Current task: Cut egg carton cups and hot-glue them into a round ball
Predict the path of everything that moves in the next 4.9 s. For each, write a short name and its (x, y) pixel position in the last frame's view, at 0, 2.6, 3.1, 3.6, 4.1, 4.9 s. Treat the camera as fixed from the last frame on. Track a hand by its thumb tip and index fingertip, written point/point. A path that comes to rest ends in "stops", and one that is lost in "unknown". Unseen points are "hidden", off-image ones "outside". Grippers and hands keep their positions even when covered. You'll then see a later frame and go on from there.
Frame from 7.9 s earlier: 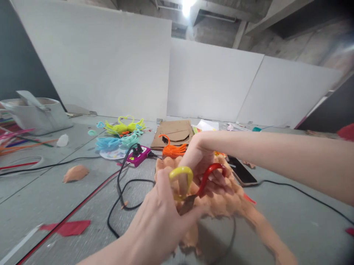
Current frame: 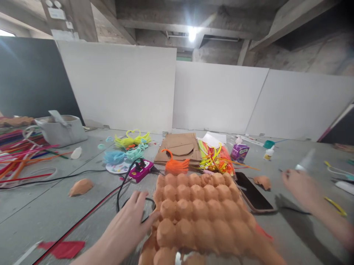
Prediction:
peach egg carton tray: (199, 217) (179, 141) stops
peach egg carton cup: hidden hidden hidden hidden (186, 218) (175, 199)

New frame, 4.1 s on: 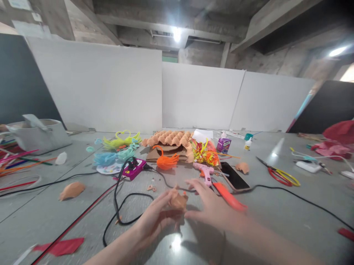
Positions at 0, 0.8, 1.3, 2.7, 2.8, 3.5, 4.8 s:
peach egg carton cup: (178, 200) (168, 188) (162, 174) hidden hidden (172, 200) (172, 196)
black glue gun cord: (191, 191) (191, 191) (191, 191) (196, 194) (196, 193) (205, 211) (205, 189)
left hand: (174, 192)/(180, 193) (172, 191)/(173, 185) (167, 174)/(166, 170) (173, 215)/(182, 214) (173, 214)/(181, 214) (175, 229)/(183, 238) (179, 209)/(178, 191)
right hand: (185, 218)/(183, 184) (195, 241)/(189, 229) outside unknown

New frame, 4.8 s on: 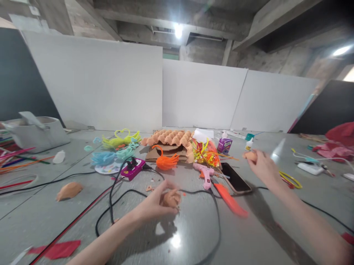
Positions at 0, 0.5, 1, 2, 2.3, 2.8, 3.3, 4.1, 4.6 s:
peach egg carton cup: (171, 199) (173, 205) (173, 209) (175, 213) (176, 212) (176, 216) (175, 218) (175, 220) (173, 217)
peach egg carton cup: hidden (191, 206) (185, 209) (187, 212) (188, 211) (188, 213) (187, 215) (184, 210) (184, 210)
left hand: (178, 212)/(178, 193) (181, 218)/(173, 196) (180, 216)/(178, 202) (183, 222)/(184, 202) (184, 226)/(183, 199) (186, 230)/(184, 200) (183, 228)/(184, 202) (176, 227)/(180, 202) (175, 227)/(177, 200)

